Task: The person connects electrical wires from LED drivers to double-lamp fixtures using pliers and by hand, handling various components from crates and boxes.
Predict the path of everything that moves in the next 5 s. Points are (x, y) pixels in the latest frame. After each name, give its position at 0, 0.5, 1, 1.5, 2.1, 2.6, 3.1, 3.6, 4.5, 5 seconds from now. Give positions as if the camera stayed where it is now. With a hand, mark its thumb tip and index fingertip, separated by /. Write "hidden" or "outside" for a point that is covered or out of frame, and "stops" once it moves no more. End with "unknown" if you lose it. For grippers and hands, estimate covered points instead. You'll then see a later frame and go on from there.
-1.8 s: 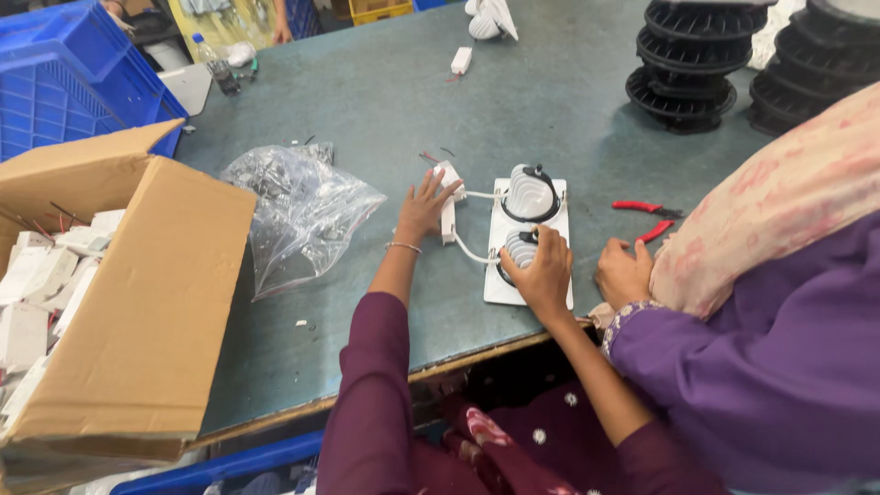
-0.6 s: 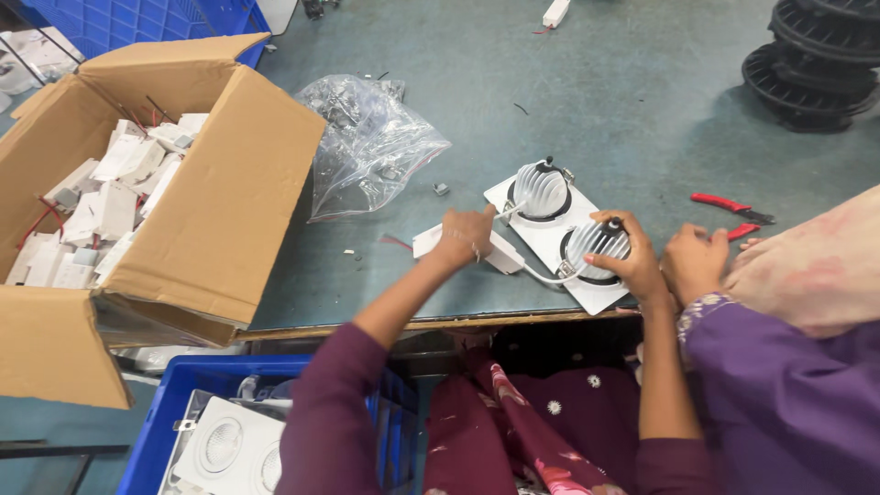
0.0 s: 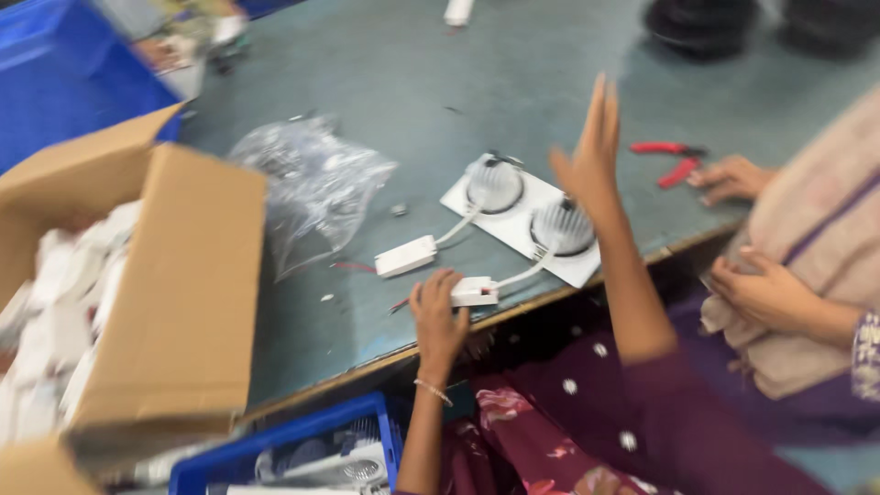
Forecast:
small gray end cap: (400, 210) (400, 210) (392, 206) (435, 226) (503, 259) (495, 273) (493, 276) hidden hidden (528, 303)
left hand: (463, 305)/(460, 275) (476, 294)/(455, 287) (466, 295)/(450, 283) (454, 289)/(445, 280) (477, 298)/(461, 276) (479, 301)/(459, 275) (477, 300)/(456, 276) (481, 301)/(459, 278) (481, 300)/(458, 278) (468, 300)/(446, 279)
right hand: (559, 149)/(602, 88) (416, 142)/(414, 134) (391, 208)/(389, 201) (700, 253)/(694, 224) (508, 275)/(504, 255) (504, 286)/(497, 265) (502, 287)/(495, 267) (496, 285)/(495, 278) (497, 287)/(496, 278) (526, 312)/(512, 301)

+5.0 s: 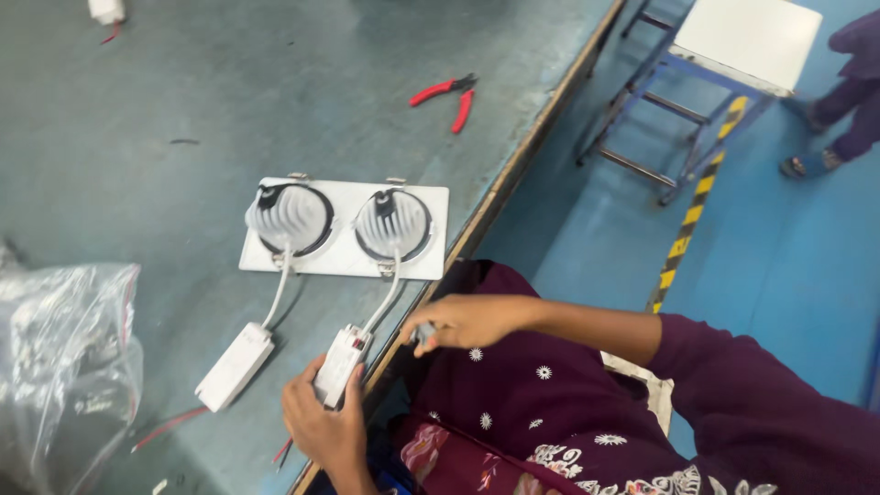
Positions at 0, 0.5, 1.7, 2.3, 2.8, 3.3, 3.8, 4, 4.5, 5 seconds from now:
white LED driver with wires: (341, 364) (349, 355) (353, 352) (353, 349) (356, 350) (352, 346) (344, 345) (343, 343) (334, 342) (334, 342)
white LED driver with wires: (234, 367) (234, 367) (234, 367) (234, 367) (234, 367) (234, 367) (234, 367) (234, 367) (234, 367) (260, 350)
small gray end cap: (424, 331) hidden (367, 315) (361, 326) (369, 323) (359, 324) stops
left hand: (361, 367)/(322, 361) (366, 360)/(327, 356) (373, 355)/(334, 352) (373, 353)/(335, 348) (375, 354)/(336, 351) (361, 374)/(336, 361) (355, 365)/(317, 360) (354, 366)/(318, 359) (311, 358)/(266, 357) (256, 355)/(244, 359)
right hand: (428, 342)/(407, 339) (395, 302)/(380, 301) (382, 316)/(358, 304) (377, 327)/(357, 317) (385, 325)/(372, 316) (376, 347)/(358, 330) (371, 339)/(347, 329) (370, 337)/(352, 323) (290, 335)/(250, 322) (250, 313)/(277, 297)

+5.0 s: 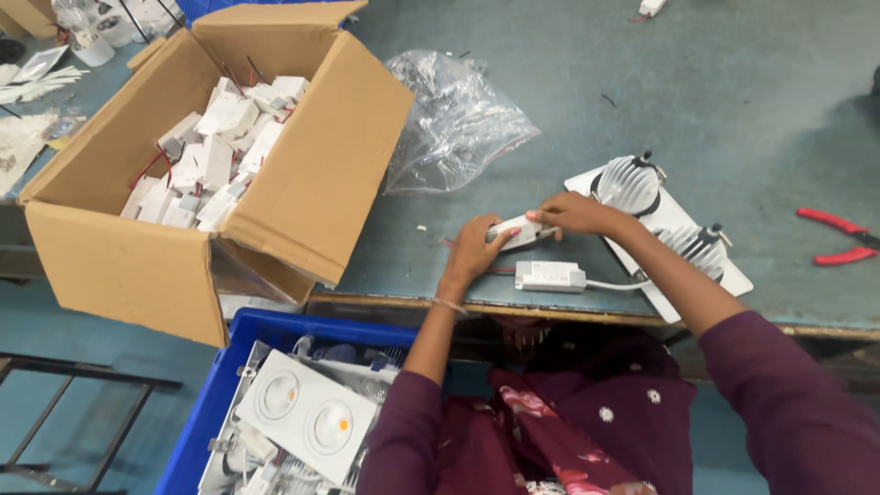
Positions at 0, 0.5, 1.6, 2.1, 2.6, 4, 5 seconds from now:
white LED driver with wires: (516, 231) (512, 225) (503, 223) (505, 226) (498, 222) (513, 220) (519, 216)
small gray end cap: hidden hidden (537, 183) (531, 217) (533, 213) (548, 208) (548, 208)
left hand: (513, 230)/(501, 226) (497, 216)/(493, 215) (511, 228)/(498, 213) (512, 231)/(497, 217) (509, 225)/(496, 209) (524, 233)/(508, 207) (520, 231)/(509, 202)
right hand: (530, 213)/(545, 224) (459, 161)/(475, 139) (539, 190)/(538, 176) (536, 229)/(530, 208) (539, 223)/(539, 208) (551, 220)/(554, 205) (547, 219)/(543, 208)

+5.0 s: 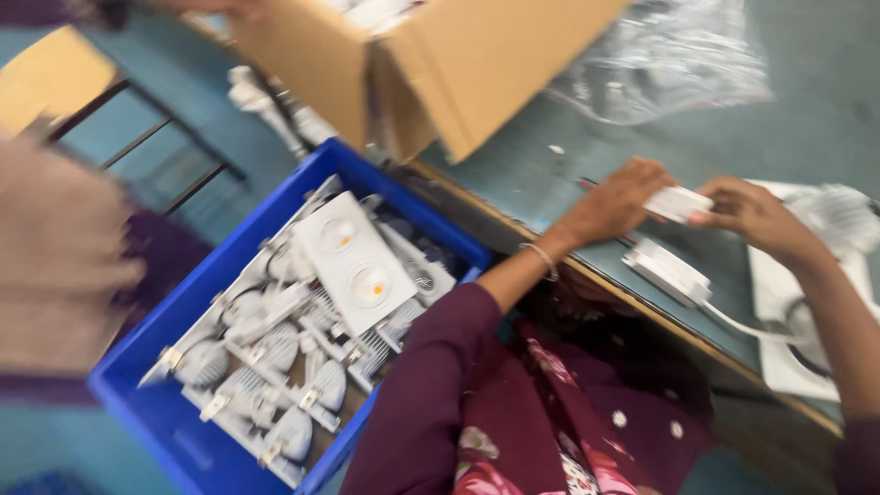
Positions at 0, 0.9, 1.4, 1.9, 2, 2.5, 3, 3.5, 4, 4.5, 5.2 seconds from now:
white LED driver with wires: (674, 203) (659, 207) (661, 207) (672, 204) (672, 204) (655, 208) (682, 208) (676, 204) stops
small gray end cap: (703, 210) (678, 222) (686, 220) (696, 220) (696, 220) (682, 217) (702, 219) (700, 216) (696, 213) (694, 210) (689, 214)
left hand: (662, 219)/(674, 182) (649, 219)/(671, 186) (665, 231)/(684, 200) (679, 224)/(694, 210) (671, 221)/(693, 209) (677, 203)/(679, 196) (682, 220)/(702, 202) (686, 221)/(705, 204) (681, 217)/(694, 201) (684, 220)/(686, 202) (677, 220)/(685, 200)
right hand: (694, 222)/(695, 208) (663, 232)/(675, 218) (667, 231)/(685, 209) (674, 232)/(697, 216) (674, 232)/(697, 216) (676, 231)/(703, 203) (685, 228)/(706, 206) (680, 225)/(705, 216) (678, 221)/(703, 209) stops

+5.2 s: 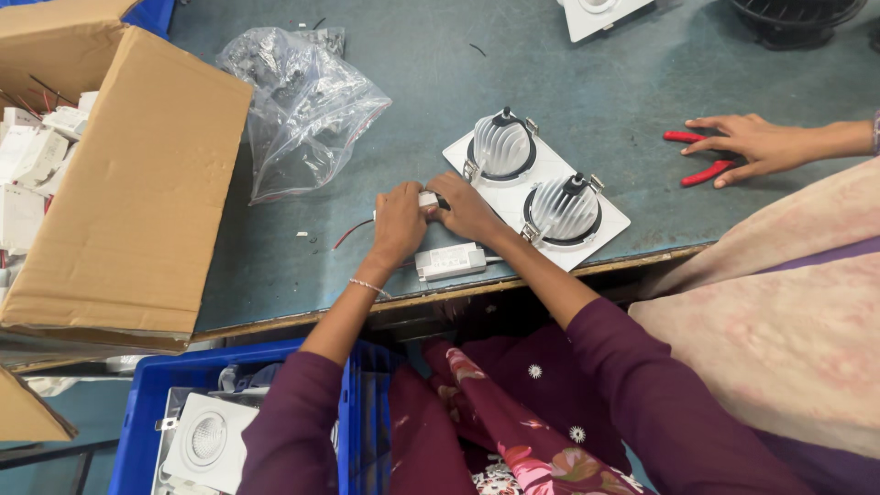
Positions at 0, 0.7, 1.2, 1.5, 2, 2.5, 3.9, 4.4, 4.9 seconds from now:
white LED driver with wires: (450, 261) (450, 261) (450, 261) (450, 261) (442, 259) (479, 177) (557, 156) stops
white LED driver with wires: (411, 203) (411, 208) (413, 214) (413, 214) (421, 233) (465, 122) (522, 150) stops
small gray end cap: (432, 199) (430, 203) (434, 207) (431, 208) (437, 222) hidden hidden hidden hidden
left hand: (432, 208)/(423, 191) (431, 212)/(423, 197) (434, 215)/(428, 204) (432, 214)/(423, 202) (445, 283)/(419, 213) (456, 168)/(501, 151) (492, 212)/(506, 191) (484, 214)/(511, 199) (488, 214)/(509, 201)
right hand: (429, 213)/(430, 192) (426, 222)/(429, 195) (431, 223)/(431, 199) (426, 220)/(429, 197) (642, 175)/(644, 177) (611, 189)/(615, 189) (611, 191)/(614, 192) (602, 192)/(607, 195) (595, 230)/(604, 223)

